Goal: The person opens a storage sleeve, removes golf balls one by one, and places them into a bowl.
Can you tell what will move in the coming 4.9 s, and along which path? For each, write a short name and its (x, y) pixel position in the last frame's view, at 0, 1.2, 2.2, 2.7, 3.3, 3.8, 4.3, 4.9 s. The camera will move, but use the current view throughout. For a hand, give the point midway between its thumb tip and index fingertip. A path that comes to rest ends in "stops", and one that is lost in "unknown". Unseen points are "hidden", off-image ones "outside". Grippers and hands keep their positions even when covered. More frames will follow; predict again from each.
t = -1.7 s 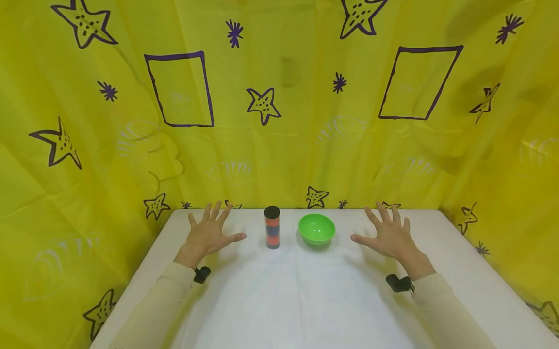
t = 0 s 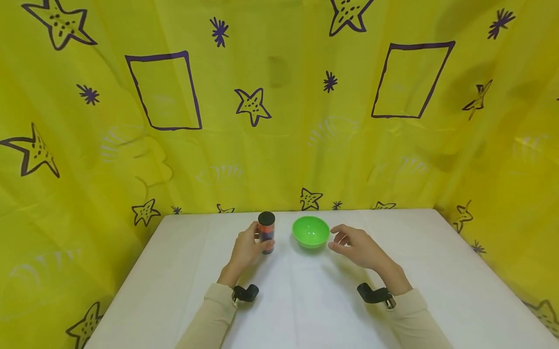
clear plastic tube: (266, 235) (283, 238) (284, 244) (283, 247) (283, 249) (277, 245) (271, 240) (270, 240)
black round cap: (266, 218) (298, 235) (306, 243) (306, 247) (306, 249) (307, 247) (304, 258) (306, 266)
orange golf ball: (266, 228) (289, 236) (296, 244) (296, 247) (296, 249) (290, 245) (284, 239) (283, 238)
blue golf ball: (267, 237) (278, 239) (282, 244) (281, 247) (281, 249) (274, 245) (270, 241) (269, 241)
left hand: (273, 235) (287, 242) (292, 247) (291, 250) (290, 252) (284, 249) (279, 243) (278, 244)
right hand: (333, 240) (318, 243) (309, 245) (308, 249) (309, 252) (311, 249) (309, 261) (310, 268)

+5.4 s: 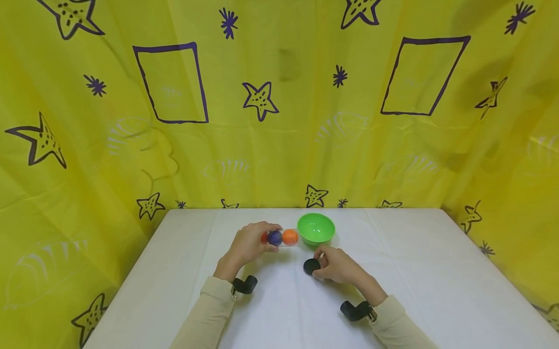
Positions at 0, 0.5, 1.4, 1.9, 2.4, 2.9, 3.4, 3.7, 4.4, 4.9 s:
clear plastic tube: (277, 238) (277, 237) (281, 237) (284, 238) (287, 239) (289, 238) (288, 237) stops
orange golf ball: (290, 237) (290, 237) (294, 238) (297, 240) (302, 242) (316, 246) (316, 246) (318, 244) (324, 240) (327, 238)
blue golf ball: (275, 238) (275, 237) (279, 237) (282, 238) (285, 239) (300, 240) (300, 239) (299, 239) stops
orange golf ball: (265, 238) (265, 237) (268, 237) (271, 237) (273, 237) (284, 237) stops
right hand: (318, 269) (318, 270) (320, 256) (318, 250) (315, 248) (316, 250) (317, 250) (319, 249) (326, 244) (330, 242)

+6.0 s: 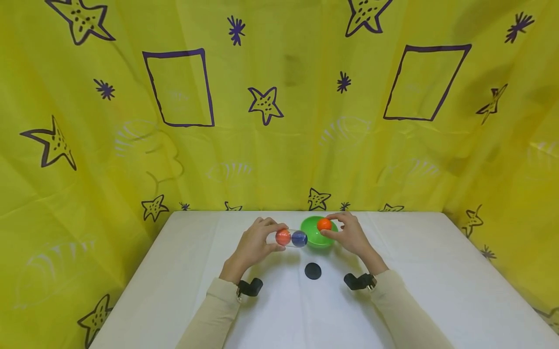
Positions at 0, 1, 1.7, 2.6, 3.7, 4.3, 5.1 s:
blue golf ball: (299, 238) (299, 238) (298, 238) (299, 239) (305, 241) (314, 242) (325, 235)
orange golf ball: (283, 237) (283, 237) (283, 237) (283, 237) (289, 238) (297, 238) (296, 237)
right hand: (328, 226) (324, 229) (327, 225) (326, 237) (315, 245) (317, 245) (329, 238)

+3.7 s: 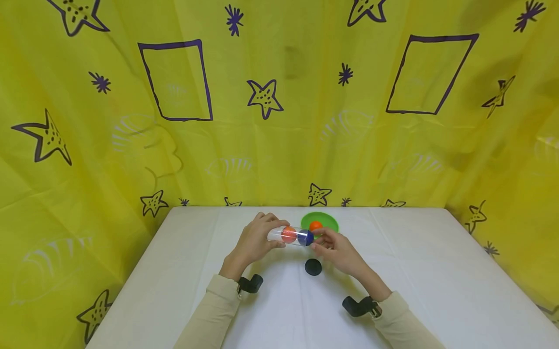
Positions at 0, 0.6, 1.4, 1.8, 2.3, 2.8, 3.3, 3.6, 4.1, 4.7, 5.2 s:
blue golf ball: (305, 238) (314, 239) (327, 232) (333, 229) (339, 227) (342, 228) (341, 231) (335, 229) (329, 226) (329, 231) (319, 229)
right hand: (315, 241) (317, 241) (330, 234) (336, 230) (341, 228) (345, 229) (346, 230) (341, 227) (335, 224) stops

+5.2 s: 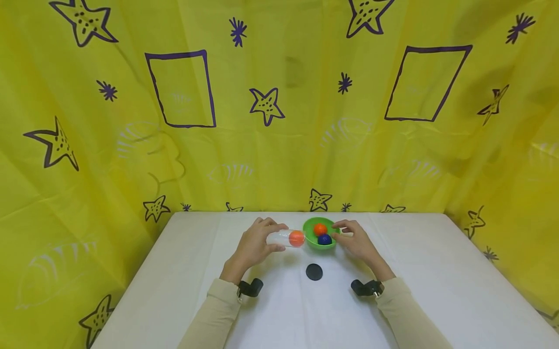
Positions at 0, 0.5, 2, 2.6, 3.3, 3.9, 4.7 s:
orange golf ball: (296, 238) (296, 238) (306, 242) (318, 242) (323, 238) (333, 233) (340, 230)
right hand: (337, 231) (341, 231) (317, 247) (321, 245) (327, 242) (336, 236) (344, 232)

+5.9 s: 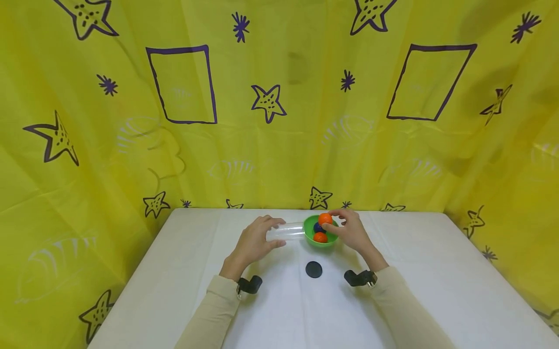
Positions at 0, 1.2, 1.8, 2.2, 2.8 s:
orange golf ball: (325, 220) (312, 233) stops
right hand: (329, 221) (323, 225) (338, 234) (343, 240) (355, 236)

